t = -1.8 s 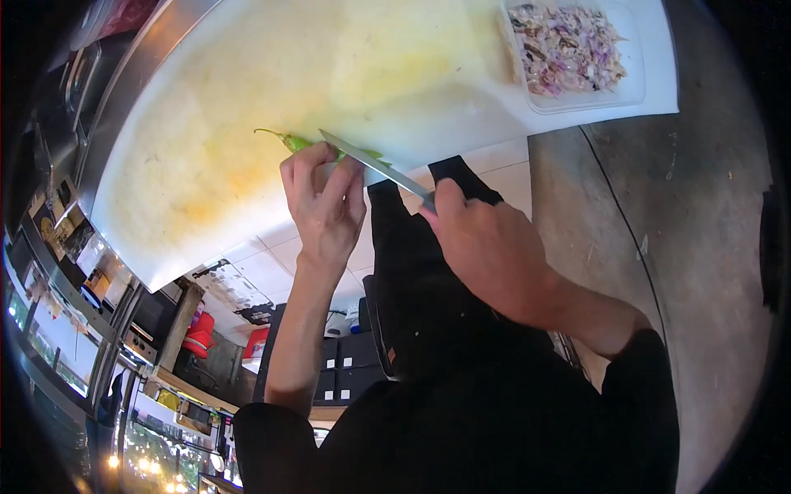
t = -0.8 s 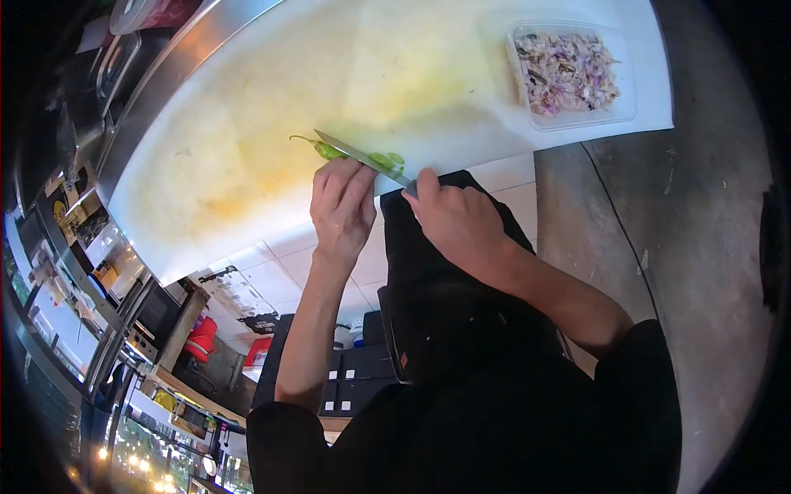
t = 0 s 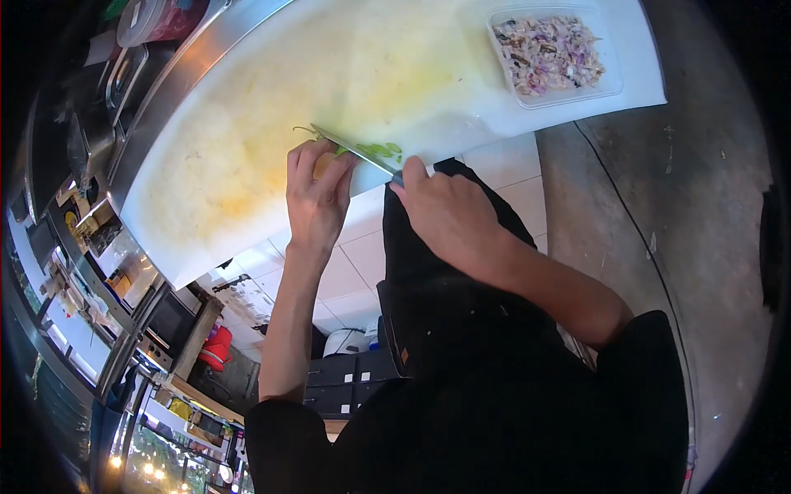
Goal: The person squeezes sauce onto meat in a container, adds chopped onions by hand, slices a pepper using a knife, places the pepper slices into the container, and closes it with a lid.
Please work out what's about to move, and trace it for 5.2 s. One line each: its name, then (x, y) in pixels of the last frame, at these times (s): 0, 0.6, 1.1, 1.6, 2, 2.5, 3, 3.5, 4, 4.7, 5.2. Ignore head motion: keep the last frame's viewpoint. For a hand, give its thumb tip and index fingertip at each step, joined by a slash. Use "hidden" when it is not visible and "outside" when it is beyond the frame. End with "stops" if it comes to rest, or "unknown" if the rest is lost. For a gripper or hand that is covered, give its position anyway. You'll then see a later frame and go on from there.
kitchen knife with dark handle: (365, 156) (361, 156) (358, 166) (350, 149) (349, 149) (348, 160) (343, 147) (331, 142) (346, 161) (350, 159) (403, 134)
left hand: (350, 165)/(351, 154) (349, 165)/(351, 155) (344, 163)/(347, 154) (334, 162)/(339, 150) (334, 156)/(339, 147) (330, 157)/(335, 150) (320, 143)/(324, 135) (311, 138)/(317, 130) (307, 142)/(313, 135) (310, 146)/(314, 135) (300, 163)/(295, 140)
right hand: (398, 192)/(423, 187) (394, 195)/(418, 191) (381, 201)/(406, 195) (372, 187)/(400, 186) (371, 191)/(401, 189) (359, 198)/(391, 202) (361, 186)/(390, 189) (346, 184)/(375, 190) (357, 199)/(387, 204) (359, 201)/(387, 203) (403, 200)/(436, 202)

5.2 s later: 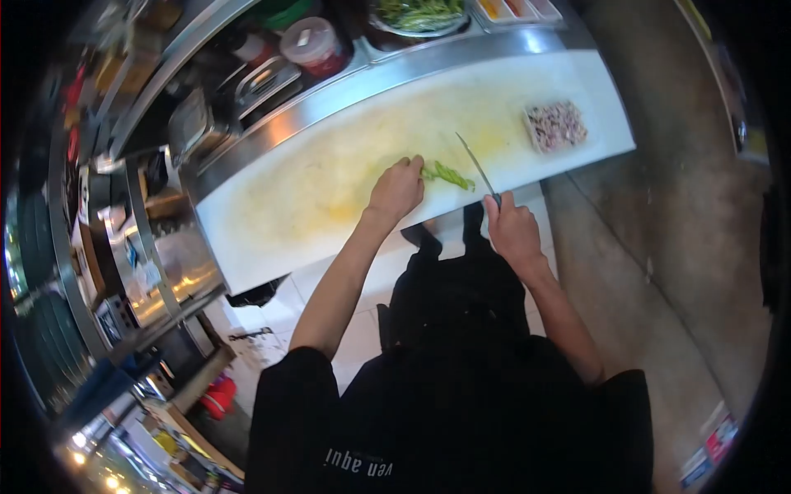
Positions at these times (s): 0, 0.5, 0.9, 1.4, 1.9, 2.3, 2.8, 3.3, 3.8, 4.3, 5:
kitchen knife with dark handle: (480, 170) (487, 172) (493, 134) (498, 159) (479, 215) (448, 183) (446, 133) (457, 132) stops
green chili pepper: (450, 177) (450, 177) (450, 177) (463, 186) (442, 170) (417, 153) (421, 194) (546, 113) (553, 134) (569, 115) (553, 111)
green pepper stem end: (424, 172) (335, 261) (213, 324) hidden hidden hidden hidden hidden hidden hidden hidden
clear container of meat and onions: (555, 126) (555, 126) (555, 126) (555, 126) (555, 126) (555, 126) (555, 126) (575, 128) (592, 125) stops
left hand: (416, 180)/(414, 165) (336, 273)/(332, 274) (232, 321)/(225, 319) (476, 188)/(440, 156) (461, 156)/(431, 138) (398, 132)/(389, 116) (398, 162)/(413, 169) (556, 115)/(552, 103) (550, 129)/(550, 124) (569, 132)/(567, 130) (547, 119)/(544, 111)
right hand: (485, 201)/(501, 206) (484, 197)/(496, 198) (497, 169)/(510, 165) (508, 184)/(512, 179) (477, 216)/(479, 212) (488, 209)/(492, 201) (474, 156)/(481, 137) (564, 120)/(556, 114) (573, 118)/(565, 119) (572, 124)/(565, 120) (587, 113)/(580, 107)

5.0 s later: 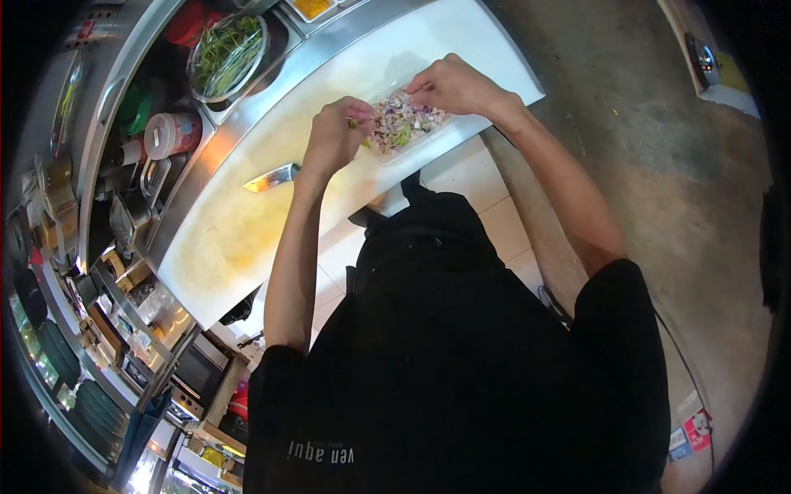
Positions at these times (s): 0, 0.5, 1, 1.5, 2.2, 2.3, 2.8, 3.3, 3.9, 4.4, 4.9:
green chili pepper: (356, 123) (389, 97) (386, 110) (390, 113) (397, 122) (397, 122) (397, 122) (397, 122) (405, 106) (403, 116) (376, 157)
clear container of meat and onions: (403, 121) (403, 121) (403, 121) (403, 121) (403, 121) (403, 121) (403, 121) (403, 121) (406, 108) (406, 116) (379, 152)
left hand: (369, 124)/(367, 114) (385, 103)/(384, 97) (383, 111)/(382, 103) (386, 111)/(382, 101) (363, 128)/(357, 120) (365, 128)/(360, 122) (369, 110)/(369, 103) (373, 119)/(368, 111) (384, 134)/(376, 116) (340, 149)/(347, 159) (338, 181)/(339, 181)
right hand: (421, 94)/(415, 88) (392, 108)/(392, 94) (396, 108)/(387, 98) (405, 109)/(407, 96) (395, 102)/(395, 94) (399, 95)/(400, 87) (396, 99)/(394, 93) (442, 81)/(447, 79) (440, 114)/(436, 101) (454, 81)/(457, 87) (421, 135)/(435, 148)

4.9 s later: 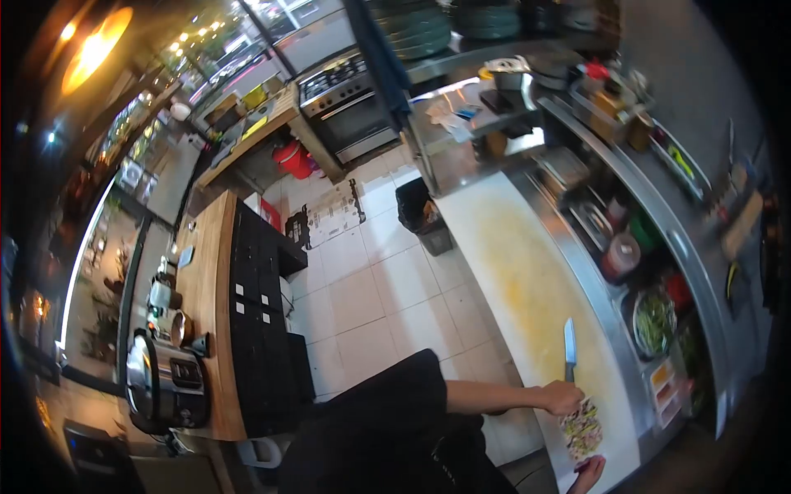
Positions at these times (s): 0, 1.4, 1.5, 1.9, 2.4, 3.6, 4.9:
green chili pepper: (581, 430) (206, 272) (206, 272) (206, 272) (206, 272) hidden (207, 270)
clear container of meat and onions: (581, 430) (205, 271) (205, 271) (205, 271) (205, 271) hidden (205, 270)
left hand: (575, 406)/(569, 403) (179, 269)/(184, 277) (171, 270)/(173, 277) (249, 299)/(249, 304) (236, 301)/(242, 308) (174, 244)/(177, 253) (188, 273)/(190, 279)
right hand: (595, 458)/(586, 464) (211, 245)/(214, 247) (218, 236)/(221, 237) (201, 223)/(201, 219) (183, 261)/(182, 248) (185, 244)/(190, 247) (197, 261)/(189, 249)

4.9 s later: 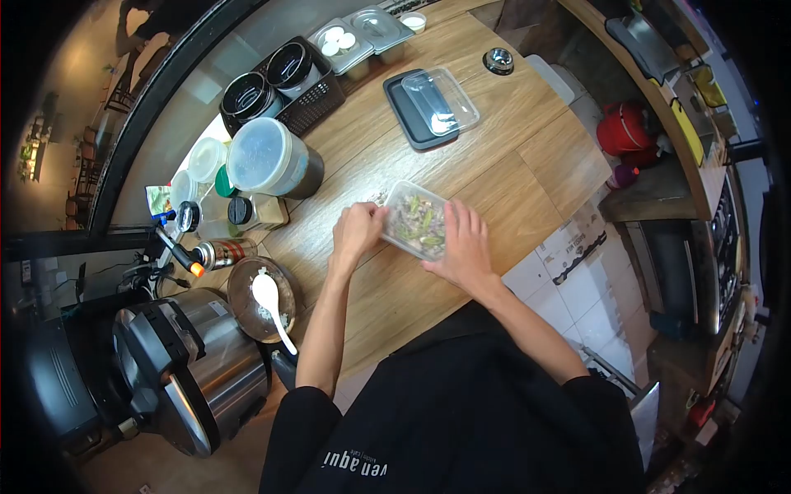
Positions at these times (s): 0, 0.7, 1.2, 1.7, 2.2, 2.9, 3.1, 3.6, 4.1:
green chili pepper: (419, 222) (443, 257) (451, 247) (523, 232) hidden hidden hidden hidden hidden
clear container of meat and onions: (418, 221) (443, 255) (451, 244) (522, 230) (482, 106) hidden hidden hidden hidden
clear flat plastic lid: (418, 219) (444, 249) (456, 239) (531, 216) (483, 105) hidden hidden hidden hidden
black tray with clear cover: (425, 109) (425, 109) (425, 109) (421, 106) (420, 143) hidden hidden hidden hidden
left hand: (385, 213)/(374, 216) (428, 278)/(426, 218) (457, 267)/(449, 201) (414, 100)/(395, 100) (422, 153)/(403, 153) (450, 471)/(446, 463) (472, 467)/(473, 464) outside outside
right hand: (429, 260)/(452, 202) (466, 266)/(453, 215) (469, 267)/(472, 210) (567, 224)/(568, 228) (529, 119)/(518, 119) (416, 430)/(425, 417) (378, 431)/(373, 428) outside (323, 477)/(321, 473)

